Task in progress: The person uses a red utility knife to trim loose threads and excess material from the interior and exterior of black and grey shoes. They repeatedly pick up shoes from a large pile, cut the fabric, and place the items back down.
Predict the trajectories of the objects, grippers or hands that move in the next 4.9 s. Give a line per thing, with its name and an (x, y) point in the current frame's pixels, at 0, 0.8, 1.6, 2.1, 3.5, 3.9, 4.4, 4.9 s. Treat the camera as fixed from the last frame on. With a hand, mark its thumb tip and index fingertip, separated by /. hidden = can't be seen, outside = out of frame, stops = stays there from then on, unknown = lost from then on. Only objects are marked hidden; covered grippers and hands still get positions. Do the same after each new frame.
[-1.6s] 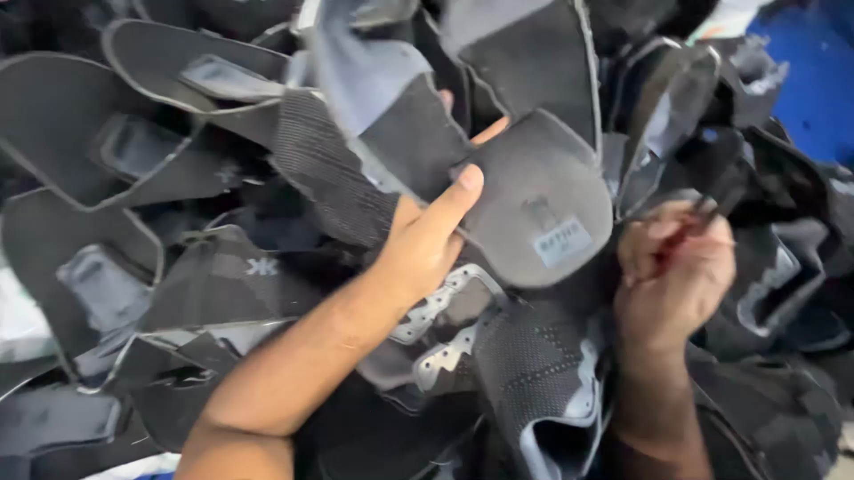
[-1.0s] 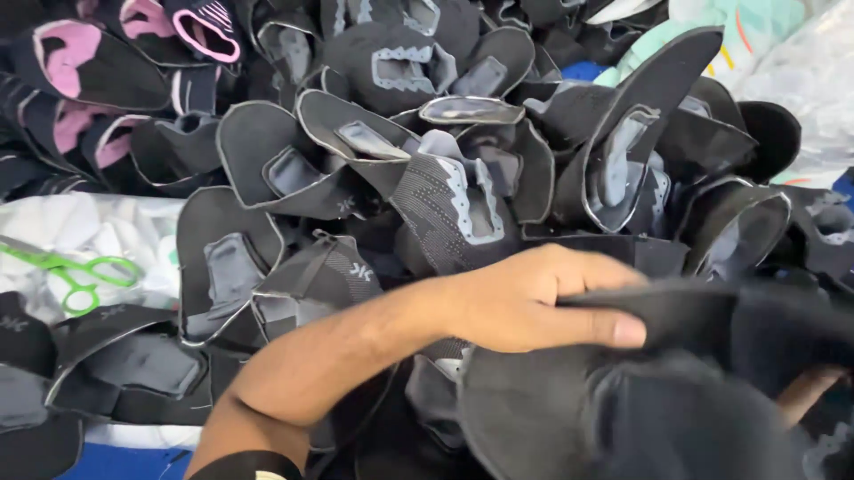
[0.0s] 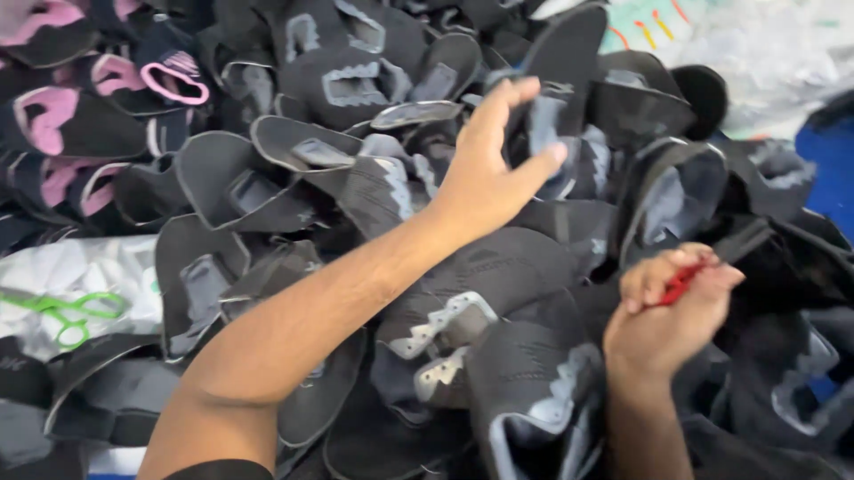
red-handled thread snips: (707, 264) (703, 275) (747, 288) (758, 334) (563, 228) (564, 225) (560, 228) (675, 226)
black and grey shoe upper: (552, 113) (558, 122) (595, 305) (528, 282) (491, 274) (483, 274) (486, 272) (461, 219)
left hand: (556, 153)/(529, 84) (517, 121)/(521, 134) (567, 418)/(515, 329) (570, 349)/(546, 321) (529, 332)/(496, 332) (519, 330)/(504, 329) (524, 348)/(506, 338) (430, 227)/(451, 232)
right hand: (745, 280)/(688, 261) (731, 286)/(681, 273) (767, 318)/(702, 278) (817, 372)/(748, 304) (564, 235)/(571, 233) (565, 233)/(567, 229) (567, 239)/(570, 236) (648, 226)/(642, 203)

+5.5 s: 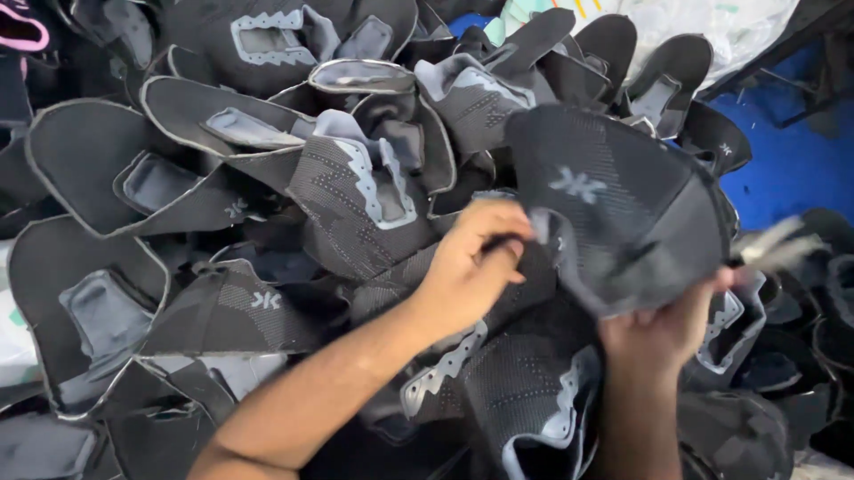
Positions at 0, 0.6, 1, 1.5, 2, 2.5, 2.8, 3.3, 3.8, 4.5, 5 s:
red-handled thread snips: (754, 256) (550, 333) (689, 168) (565, 142) (710, 192) (674, 283) (672, 269) (633, 239) (594, 286) (525, 324) (597, 227)
black and grey shoe upper: (617, 213) (480, 235) (469, 229) (475, 236) (469, 273) (497, 244) (526, 175) (460, 155) (513, 162) (505, 155) (479, 160)
left hand: (507, 238)/(530, 232) (447, 198)/(469, 189) (420, 177)/(470, 180) (438, 153)/(491, 197) (429, 184)/(466, 187) (460, 210)/(476, 188) (403, 185)/(466, 166) (454, 205)/(450, 171) (501, 240)/(490, 188) (481, 229)/(482, 245) (479, 221)/(473, 196)
right hand: (716, 262)/(653, 217) (516, 351)/(521, 331) (700, 178)/(657, 185) (562, 154)/(569, 122) (660, 182)/(632, 179) (621, 259)/(612, 266) (629, 233)/(622, 238) (642, 258)/(625, 230) (550, 255)/(606, 216) (511, 303)/(510, 294) (579, 226)/(595, 236)

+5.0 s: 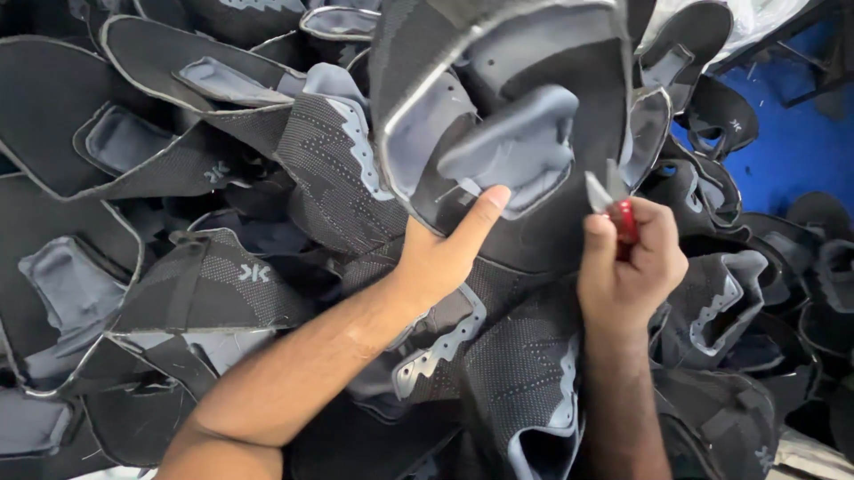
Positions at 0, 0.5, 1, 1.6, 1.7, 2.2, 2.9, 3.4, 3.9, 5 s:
red-handled thread snips: (618, 211) (583, 222) (585, 219) (576, 229) (594, 223) (559, 232) (562, 233) (660, 238) (622, 260) (742, 254)
black and grey shoe upper: (504, 127) (507, 132) (497, 127) (543, 143) (534, 142) (523, 132) (532, 138) (519, 139) (518, 139) (565, 149)
left hand: (497, 196)/(493, 167) (473, 182)/(484, 148) (474, 186)/(479, 153) (494, 209)/(503, 188) (493, 198)/(499, 189) (489, 197)/(492, 169) (495, 210)/(505, 181) (495, 197)/(498, 160) (514, 246)/(517, 195) (505, 225)/(484, 130)
right hand: (600, 208)/(613, 220) (555, 224)/(590, 215) (560, 221)/(593, 213) (565, 231)/(578, 244) (587, 229)/(591, 248) (537, 240)/(569, 235) (537, 243)/(569, 248) (672, 256)/(635, 240) (599, 218)/(642, 173) (693, 226)/(686, 192)

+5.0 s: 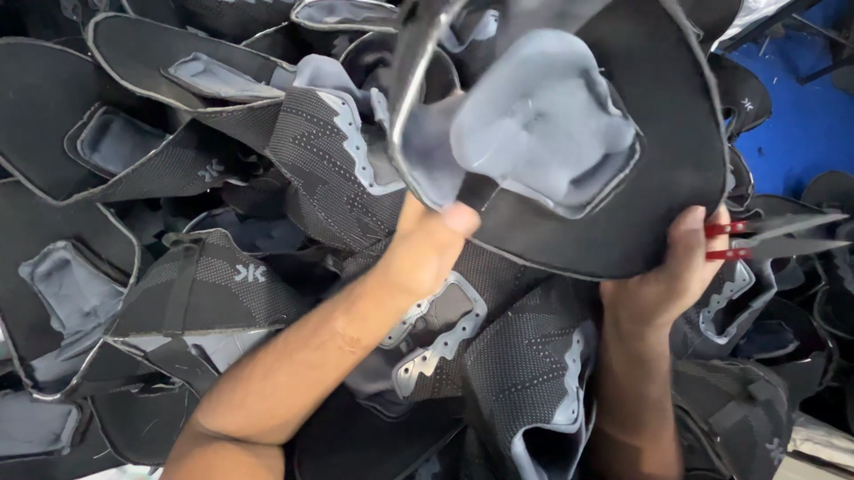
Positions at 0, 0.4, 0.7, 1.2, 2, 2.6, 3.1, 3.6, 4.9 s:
red-handled thread snips: (750, 239) (717, 217) (656, 279) (637, 209) (565, 234) (595, 228) (593, 248) (598, 237) (571, 234)
black and grey shoe upper: (560, 133) (519, 140) (519, 134) (519, 127) (542, 149) (547, 152) (553, 162) (555, 157) (547, 147)
left hand: (497, 215)/(475, 116) (429, 158)/(455, 115) (455, 163)/(437, 114) (466, 173)/(469, 119) (492, 220)/(500, 194) (483, 224)/(499, 200) (496, 229)/(498, 190) (504, 232)/(510, 210) (469, 227)/(494, 200)
right hand: (698, 210)/(691, 175) (656, 196)/(686, 180) (624, 209)/(685, 247) (583, 193)/(642, 196) (538, 239)/(578, 224) (568, 221)/(601, 216) (561, 236)/(593, 232) (580, 229)/(596, 234) (542, 229)/(578, 227)

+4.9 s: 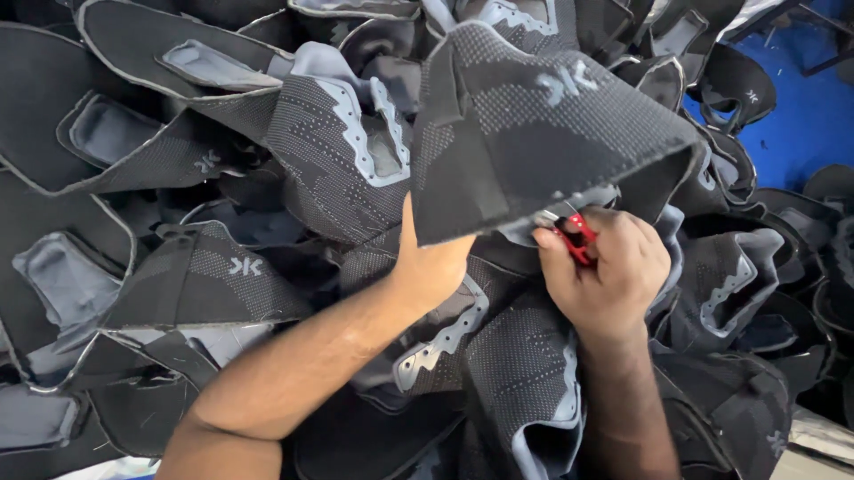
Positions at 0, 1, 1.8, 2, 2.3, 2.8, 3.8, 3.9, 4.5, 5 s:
red-handled thread snips: (571, 232) (626, 196) hidden hidden hidden (647, 221) (597, 217) (647, 199) (589, 199) (564, 215)
black and grey shoe upper: (547, 144) (494, 138) (489, 149) (493, 146) (525, 143) (449, 113) (461, 120) (449, 108) (418, 102) (434, 107)
left hand: (468, 225)/(493, 197) (398, 141)/(444, 96) (414, 210)/(517, 202) (490, 220)/(486, 193) (509, 220)/(517, 141) (478, 188)/(445, 127) (510, 230)/(492, 152) (502, 216)/(481, 140) (490, 190)/(451, 108) (509, 206)/(472, 135)
right hand: (542, 227)/(578, 225) (594, 183)/(613, 167) (571, 235)/(578, 205) (571, 227)/(593, 193) (606, 208)/(637, 205) (622, 196)/(618, 184) (613, 217)/(584, 235) (663, 210)/(617, 219) (576, 207)/(589, 212) (538, 226)/(576, 220)

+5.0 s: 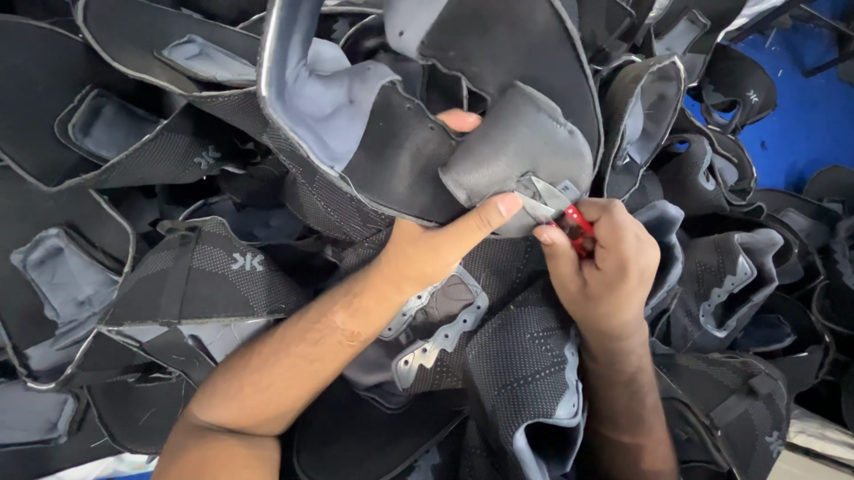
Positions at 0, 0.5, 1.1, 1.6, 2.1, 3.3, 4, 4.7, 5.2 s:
red-handled thread snips: (564, 213) (567, 216) (580, 213) (580, 219) (590, 218) hidden (683, 255) (669, 236) (660, 223)
black and grey shoe upper: (434, 104) (430, 102) (434, 110) (443, 116) (445, 112) (446, 113) (428, 104) (631, 236) (538, 133)
left hand: (509, 204)/(471, 133) (504, 196)/(467, 122) (508, 203)/(477, 143) (520, 216)/(485, 151) (509, 218)/(487, 152) (502, 231)/(505, 151) (492, 215)/(467, 110) (504, 263)/(505, 230) (471, 162)/(486, 125)
right hand: (538, 225)/(576, 219) (545, 222)/(576, 223) (552, 218)/(587, 217) (557, 223)/(585, 224) (594, 225)/(586, 239) (664, 236)/(665, 204) (642, 214)/(648, 185) (635, 246)/(632, 223) (604, 218)/(612, 190)

